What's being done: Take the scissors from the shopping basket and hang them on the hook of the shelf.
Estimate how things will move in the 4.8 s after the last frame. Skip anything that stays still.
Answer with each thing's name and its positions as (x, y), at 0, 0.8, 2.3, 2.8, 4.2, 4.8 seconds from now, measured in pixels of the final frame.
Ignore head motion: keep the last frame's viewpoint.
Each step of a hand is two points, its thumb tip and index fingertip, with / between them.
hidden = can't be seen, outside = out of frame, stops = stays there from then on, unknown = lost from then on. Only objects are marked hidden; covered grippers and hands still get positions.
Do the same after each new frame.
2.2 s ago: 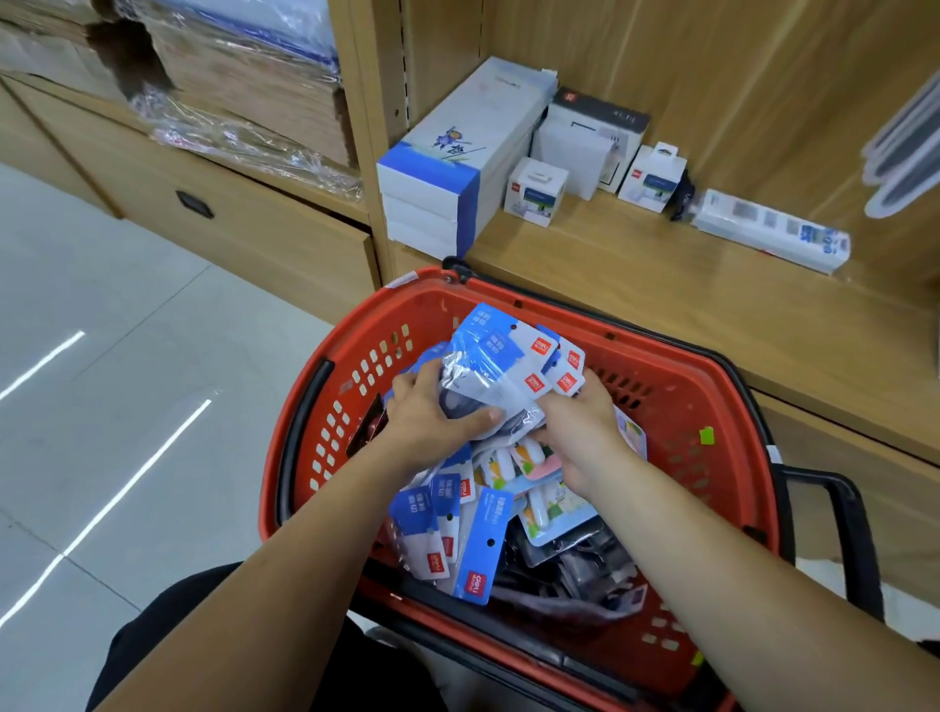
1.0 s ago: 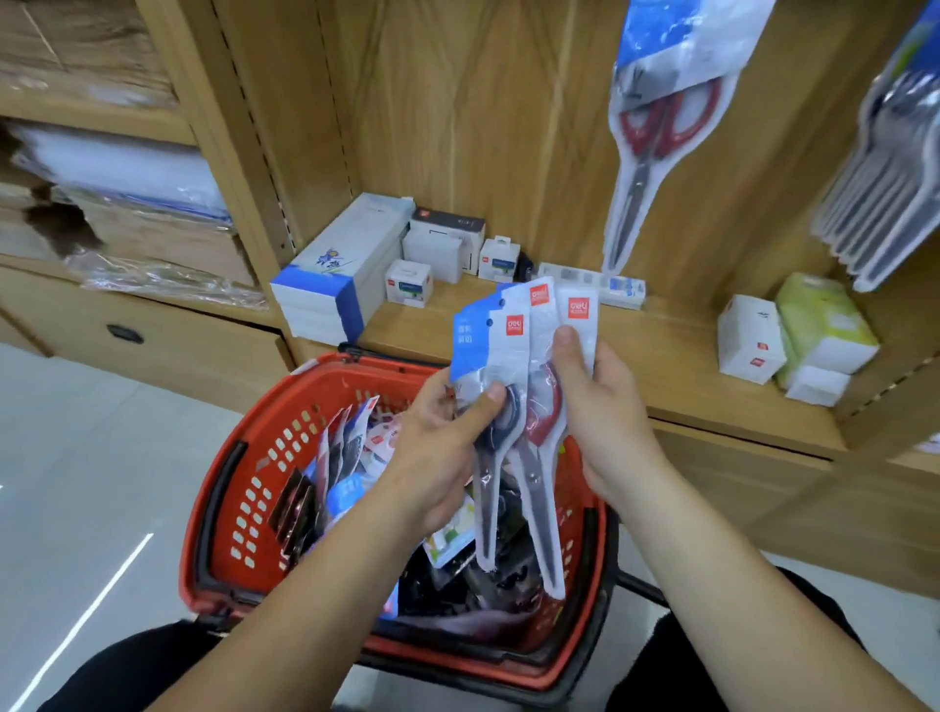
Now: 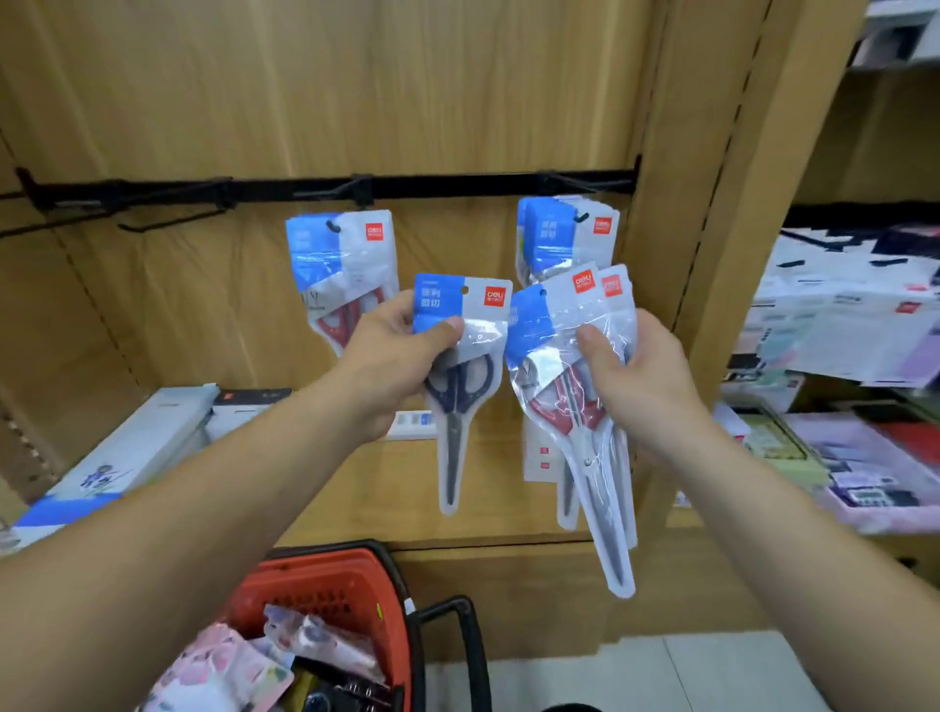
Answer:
packaged scissors with dark blue handles: (458, 379) (569, 294) (562, 296) (562, 296) hidden hidden
packaged scissors with red handles: (574, 411) (681, 398) (436, 403) (327, 327) (347, 322) (347, 322)
packaged scissors with dark grey handles: hidden hidden (495, 409) (419, 360) (541, 318) (577, 296)
packaged scissors with dark blue handles: hidden hidden hidden (380, 373) (626, 348) (670, 339)
left hand: (456, 321)/(461, 308) (577, 214)/(576, 218) (430, 338)/(412, 301) (315, 253)/(297, 222) (532, 284)/(527, 281) (560, 255)/(578, 204)
right hand: (585, 323)/(588, 318) (711, 301)/(715, 295) (493, 309)/(486, 317) (429, 267)/(418, 281) (645, 267)/(624, 272) (687, 262)/(671, 266)

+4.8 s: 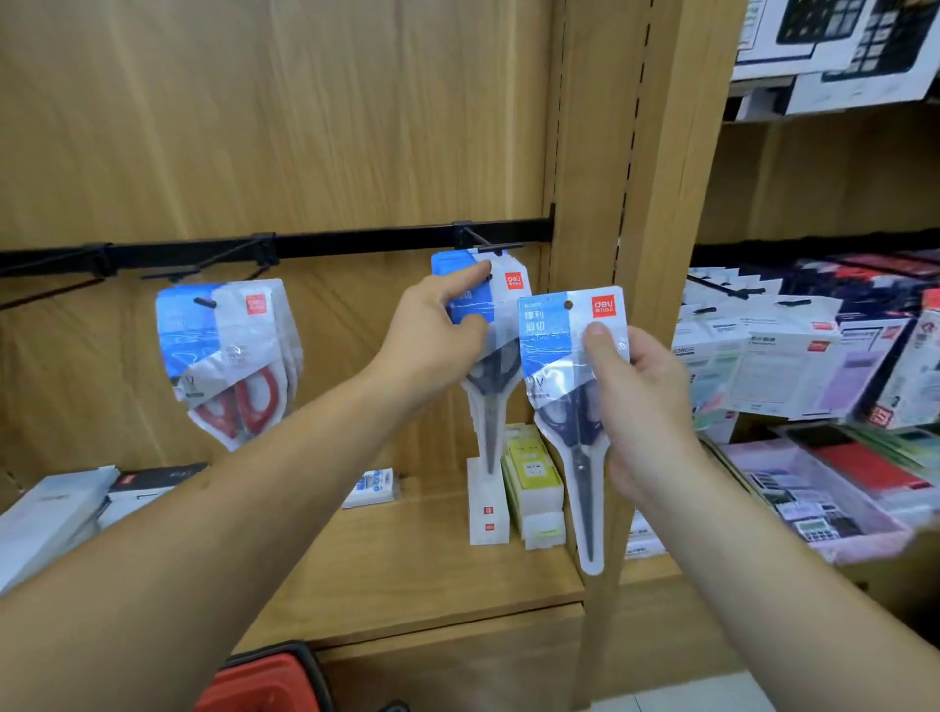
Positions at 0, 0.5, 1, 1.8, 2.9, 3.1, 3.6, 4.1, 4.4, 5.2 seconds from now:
packaged scissors with dark blue handles: (577, 415) (513, 378) (496, 373) (487, 361) (500, 346) stops
left hand: (468, 318)/(483, 263) (473, 292)/(461, 278) (454, 305)/(484, 264) (472, 321)/(455, 263) outside outside outside outside outside outside
right hand: (594, 323)/(578, 328) (530, 303)/(513, 305) (508, 303)/(510, 337) (469, 354)/(508, 318) outside outside outside outside outside outside

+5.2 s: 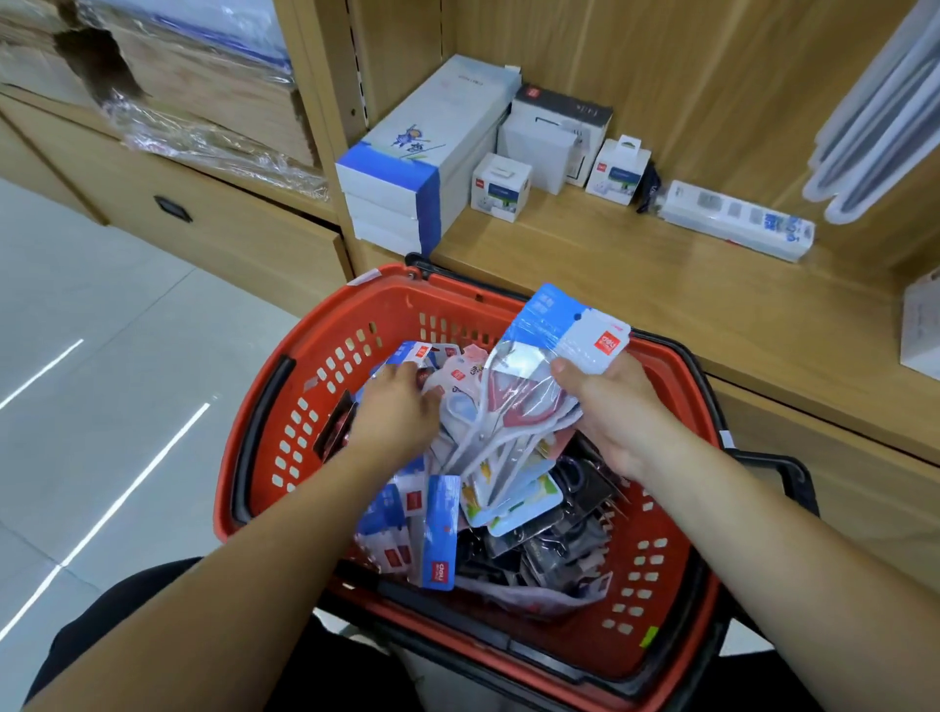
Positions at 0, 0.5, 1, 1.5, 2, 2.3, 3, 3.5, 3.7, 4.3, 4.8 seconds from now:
small packaged scissors with black handles: hidden (408, 376) (496, 375) (510, 357) (596, 359) (775, 302) outside outside outside outside outside
packaged scissors with red handles: (526, 393) (523, 408) (519, 414) (580, 386) (699, 369) outside outside outside outside outside outside
packaged scissors with dark grey handles: (532, 433) (570, 431) (566, 423) (629, 397) (744, 386) outside outside outside outside outside outside
left hand: (432, 385)/(417, 380) (426, 387)/(421, 403) (558, 392)/(482, 291) (530, 318)/(512, 292) (611, 287)/(625, 282) (853, 193)/(860, 205) outside unknown
right hand: (551, 363)/(545, 354) (542, 373)/(559, 334) (539, 354)/(542, 322) (605, 329)/(609, 303) (737, 283)/(735, 254) outside outside unknown

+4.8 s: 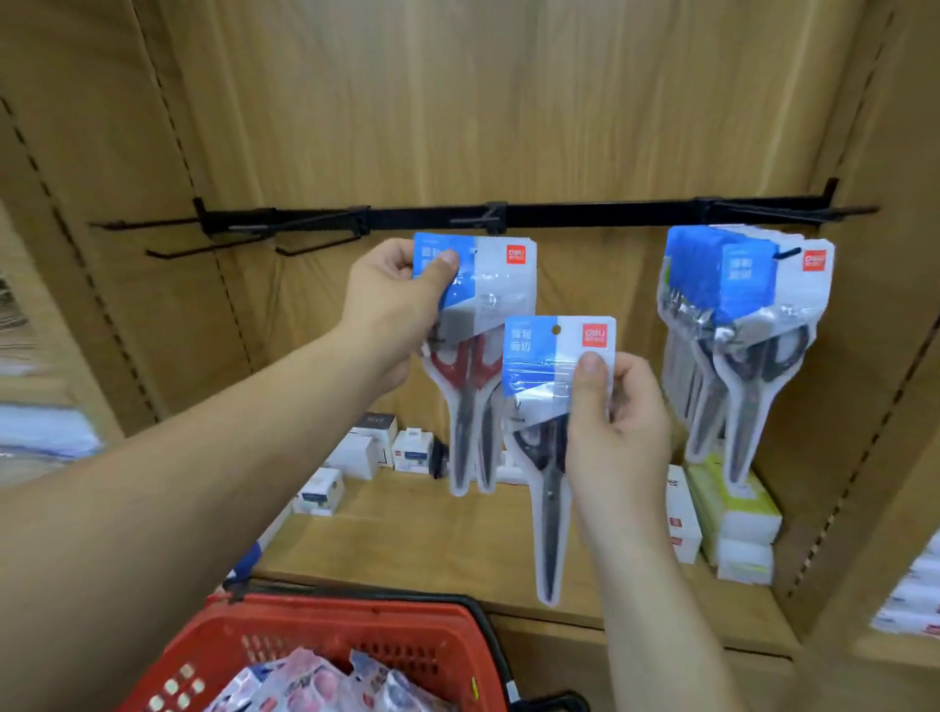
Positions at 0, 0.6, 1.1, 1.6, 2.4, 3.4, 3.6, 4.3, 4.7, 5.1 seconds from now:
packaged scissors with red handles: (470, 352) (475, 362) hidden hidden hidden (497, 330) (497, 330) (497, 330) (497, 330) (489, 348)
packaged scissors with dark grey handles: (551, 440) (550, 436) (474, 370) (483, 360) (484, 356) (774, 397) (751, 371) (743, 347) (762, 354) (762, 354)
left hand: (447, 251)/(442, 261) (456, 263)/(425, 269) (459, 269)/(452, 274) (466, 256)/(458, 265) (456, 307)/(451, 309) (788, 263)/(786, 260) (782, 241)/(784, 234) (722, 280)/(714, 250) (463, 353)/(465, 311) (475, 365)/(476, 311)
right hand: (594, 355)/(577, 375) (587, 352)/(568, 369) (490, 368)/(495, 350) (491, 389)/(509, 345) (501, 423)/(490, 395) (859, 356)/(885, 335) (816, 356)/(841, 321) (745, 384)/(757, 352) (585, 398)/(581, 385) (505, 419)/(500, 409)

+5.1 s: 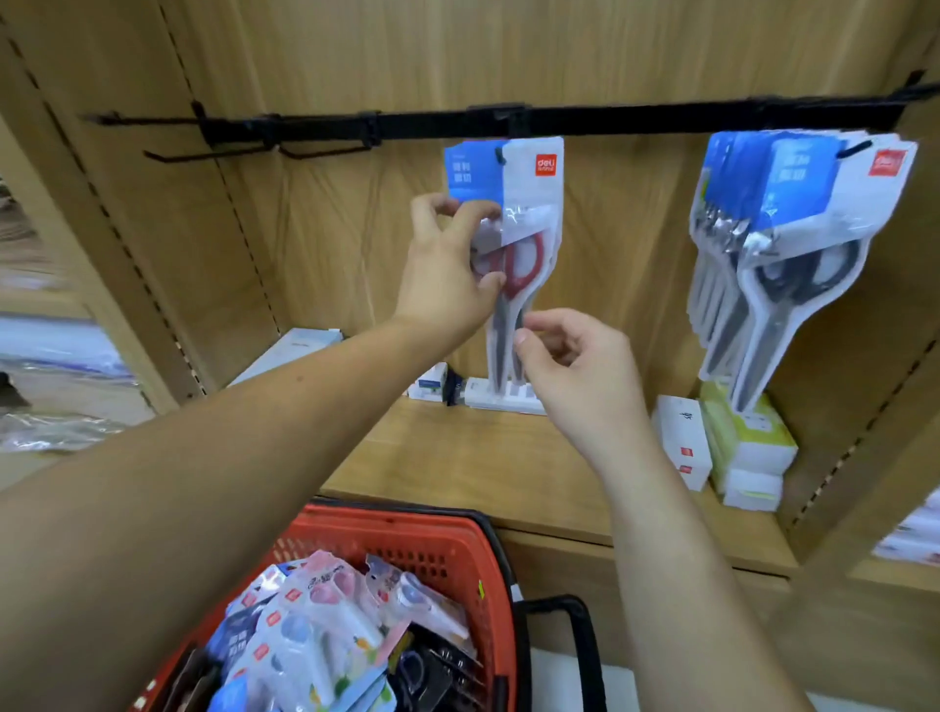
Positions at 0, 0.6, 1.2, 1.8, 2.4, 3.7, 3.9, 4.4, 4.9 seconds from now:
small packaged scissors with black handles: hidden hidden outside outside outside (365, 580) (357, 578) (388, 531) (488, 442)
packaged scissors with dark blue handles: hidden hidden hidden hidden outside (368, 582) (394, 558) (502, 531) (661, 465)
packaged scissors with black handles: hidden hidden hidden hidden hidden (348, 611) (400, 580) (514, 510) (681, 440)
packaged scissors with all-blue header: hidden outside outside outside outside (359, 621) (405, 577) (525, 533) (702, 475)
left hand: (493, 281)/(496, 221) (312, 557)/(314, 507) outside/(250, 690) outside (173, 692)/(191, 668) (325, 509)/(314, 513) (321, 507)/(318, 507) (362, 458)/(369, 446) (467, 321)/(465, 321)
right hand: (522, 334)/(518, 324) (363, 531)/(372, 522) outside/(301, 709) outside outside (386, 508)/(369, 503) (411, 487)/(398, 483) (526, 410)/(513, 424) (713, 306)/(702, 312)

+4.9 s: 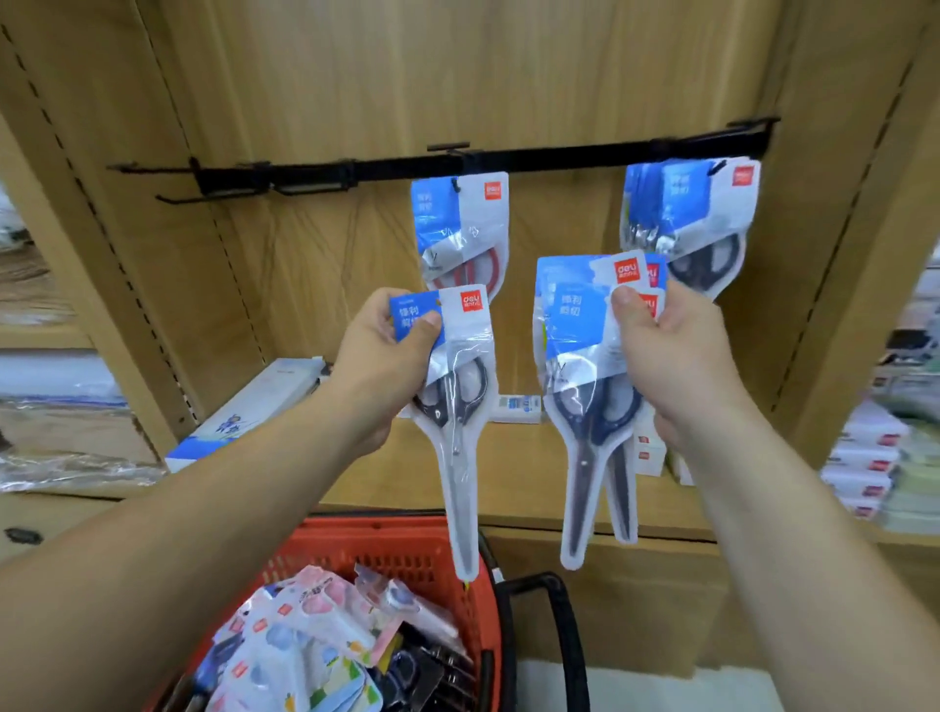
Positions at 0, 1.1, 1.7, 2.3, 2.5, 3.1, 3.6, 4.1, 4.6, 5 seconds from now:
small packaged scissors with black handles: (452, 404) (705, 252) (708, 251) (726, 214) (726, 214) hidden hidden hidden hidden hidden
packaged scissors with dark blue handles: (592, 411) (761, 388) (769, 397) (702, 346) (699, 346) (694, 264) (693, 265) (702, 254) (687, 252) (720, 218)
packaged scissors with black handles: (605, 389) (770, 377) (776, 384) (761, 355) (766, 366) (803, 366) (785, 365) (785, 373) (771, 377) (740, 370)
packaged scissors with all-blue header: (620, 411) (790, 383) (791, 396) (733, 378) (737, 383) (822, 361) (803, 359) (798, 367) (757, 373) (716, 393)
left hand: (431, 311)/(429, 310) (701, 162)/(698, 174) (682, 181)/(651, 211) (706, 306)/(678, 295) (704, 292)/(669, 293) (704, 170)/(696, 187) (706, 174)/(672, 192) (724, 255)/(687, 250) (702, 268)/(658, 265) (740, 292)/(715, 293)
right hand: (616, 283)/(607, 286) (792, 277)/(779, 288) (808, 280)/(792, 286) (786, 275)/(780, 267) (806, 289)/(810, 277) (853, 290)/(845, 286) (824, 291)/(824, 283) (822, 293)/(822, 286) (803, 294)/(805, 287) (771, 289)/(773, 275)

